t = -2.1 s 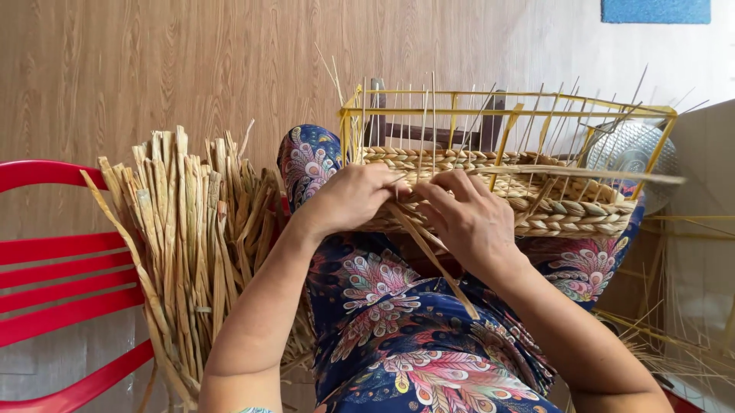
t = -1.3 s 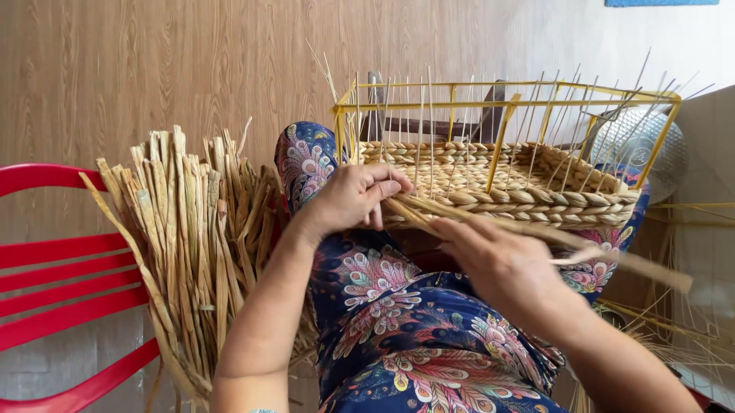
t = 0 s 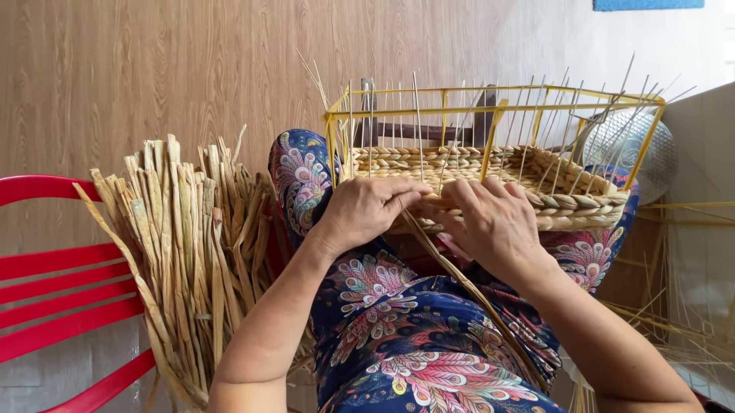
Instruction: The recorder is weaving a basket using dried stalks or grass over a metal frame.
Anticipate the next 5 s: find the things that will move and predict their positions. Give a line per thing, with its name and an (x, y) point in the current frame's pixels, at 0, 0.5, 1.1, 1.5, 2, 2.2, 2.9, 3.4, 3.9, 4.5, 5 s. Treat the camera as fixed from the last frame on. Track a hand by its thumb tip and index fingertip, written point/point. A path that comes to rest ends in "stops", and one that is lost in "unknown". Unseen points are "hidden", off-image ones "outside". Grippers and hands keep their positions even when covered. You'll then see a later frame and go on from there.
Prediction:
left hand: (417, 197)/(427, 185) (404, 186)/(401, 173) (407, 188)/(411, 180) (424, 189)/(425, 185) (426, 185)/(432, 183) (423, 189)/(429, 185) (428, 203)/(434, 191) (420, 198)/(427, 186) (443, 198)/(451, 189) (420, 187)/(422, 175) (457, 210)/(455, 199)
right hand: (441, 213)/(457, 195) (432, 250)/(440, 228) (438, 185)/(434, 173) (468, 215)/(469, 195) (467, 218)/(477, 199) (473, 214)/(484, 203) (449, 213)/(457, 199) (450, 193)/(448, 178) (459, 212)/(467, 192) (482, 218)/(488, 203) (472, 215)/(474, 201)

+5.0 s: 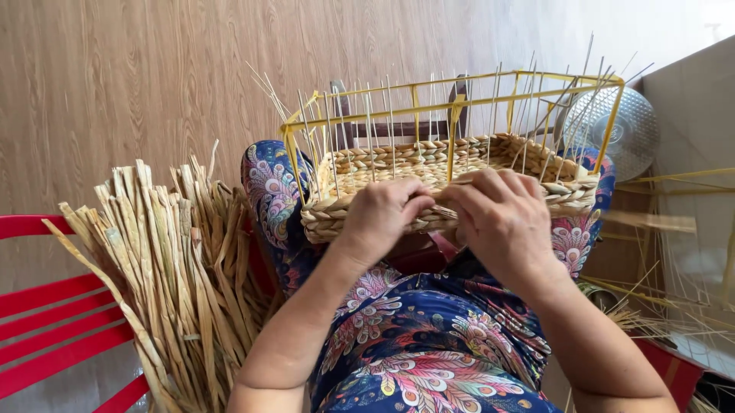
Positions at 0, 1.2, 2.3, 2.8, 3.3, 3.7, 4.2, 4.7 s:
woven basket on yellow metal frame: (450, 163) (452, 161) (455, 163) (450, 161) (450, 164) (440, 160) (433, 157) (434, 186)
left hand: (434, 205)/(431, 195) (420, 182)/(413, 167) (439, 190)/(435, 183) (444, 186)/(436, 180) (440, 172)/(441, 174) (436, 196)/(439, 193) (438, 184)/(435, 183) (434, 198)/(430, 196)
right hand: (447, 210)/(448, 196) (435, 222)/(460, 195) (487, 201)/(489, 183) (457, 181)/(461, 172) (456, 178)/(452, 151) (457, 193)/(460, 187) (480, 198)/(483, 186) (587, 199)/(559, 184)

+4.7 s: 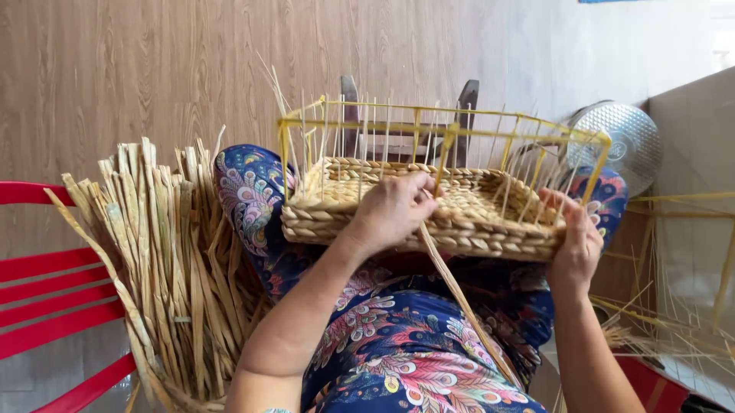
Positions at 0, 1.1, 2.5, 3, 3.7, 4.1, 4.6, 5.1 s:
woven basket on yellow metal frame: (434, 189) (447, 186) (430, 175) stops
dried weaving stalk: hidden (130, 215) hidden (553, 253) (552, 256) (582, 259) (505, 239) (488, 252)
left hand: (433, 201)/(430, 199) (145, 231)/(120, 224) (424, 190)/(423, 190) (427, 185)/(428, 192) (421, 183)/(423, 192) (418, 214)/(440, 187) (440, 189)/(445, 180) (440, 189)/(441, 183)
right hand: (584, 208)/(557, 193) (570, 193)/(552, 195) (606, 254)/(626, 237) (444, 199)/(449, 191) (441, 195)/(441, 178) (466, 255)/(449, 239) (488, 189)/(479, 175) (467, 196)/(465, 190)

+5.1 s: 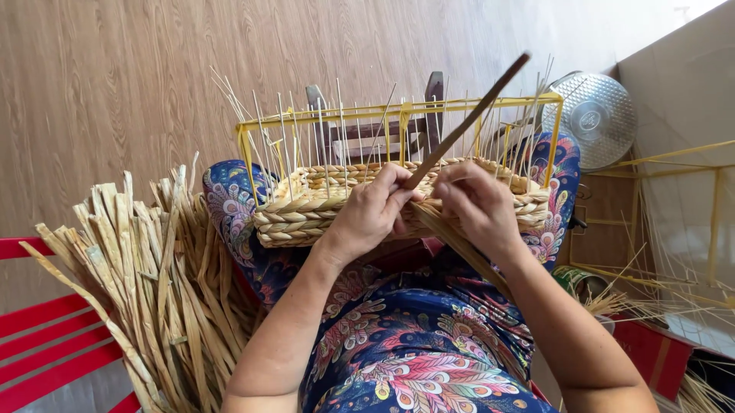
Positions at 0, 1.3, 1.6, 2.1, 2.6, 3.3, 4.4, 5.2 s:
dried weaving stalk: (465, 250) hidden (566, 165) (592, 158) (538, 227) (521, 213) (473, 229) (478, 217)
left hand: (412, 192)/(413, 185) (427, 194)/(432, 188) (438, 199)/(433, 195) (437, 193)/(443, 182) (449, 193)/(457, 179) (442, 213)/(440, 181) (449, 189)/(445, 188) (459, 208)/(462, 177)
right hand: (438, 196)/(436, 191) (460, 232)/(450, 201) (461, 224)/(451, 201) (486, 203)/(476, 203) (480, 211)/(486, 198) (491, 253)/(490, 233) (473, 205)/(480, 179) (480, 229)/(487, 215)

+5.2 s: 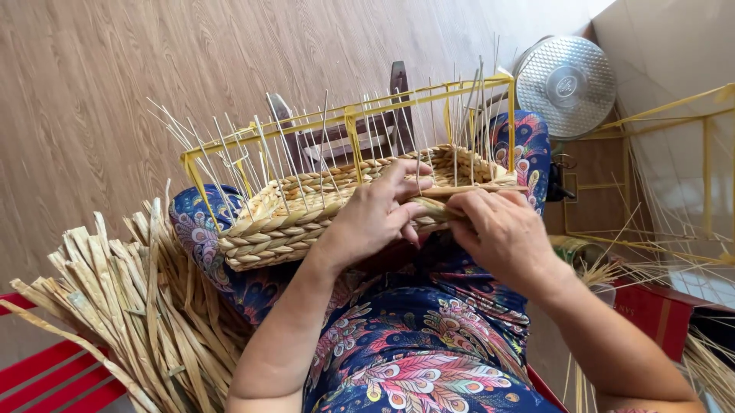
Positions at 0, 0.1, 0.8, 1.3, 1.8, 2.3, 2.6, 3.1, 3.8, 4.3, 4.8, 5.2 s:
dried weaving stalk: (442, 211) (598, 202) (552, 116) (470, 203) (512, 180) (537, 187) (498, 210) (489, 218) stops
dried weaving stalk: hidden hidden hidden hidden hidden hidden hidden hidden (130, 248) (476, 257) (469, 214) (465, 183)
left hand: (424, 204)/(424, 171) (438, 205)/(438, 180) (432, 181)/(433, 173) (445, 183)/(452, 174) (438, 197)/(442, 168) (444, 179)/(442, 175) (451, 182)/(456, 175) (255, 230)/(257, 216) (142, 281)/(141, 284) (415, 289)/(419, 275) (407, 215)/(412, 204) (447, 186)/(447, 171)
right hand: (448, 222)/(453, 206) (461, 211)/(463, 190) (484, 176)/(473, 177) (476, 190)/(478, 178) (485, 216)/(483, 197) (462, 192)/(462, 181) (488, 183)/(502, 170) (517, 181)/(525, 178) (552, 175)/(554, 169) (607, 227)/(580, 216) unknown

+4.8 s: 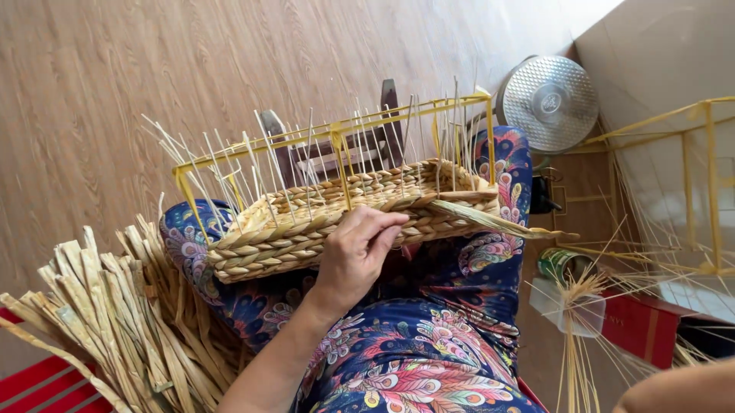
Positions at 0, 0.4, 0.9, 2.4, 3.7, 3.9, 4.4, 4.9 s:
dried weaving stalk: (500, 224) (500, 224) (500, 224) (487, 183) (494, 215) (495, 221) hidden hidden
dried weaving stalk: (459, 224) (454, 194) (536, 187) (488, 239) (534, 129) (565, 132) (503, 226) (492, 222)
left hand: (398, 226)/(403, 216) (437, 197)/(436, 182) (431, 222)/(429, 216) (447, 187)/(446, 190) (453, 195)/(453, 186) (460, 190)/(462, 173) (463, 191)/(474, 183) (477, 186)/(471, 153)

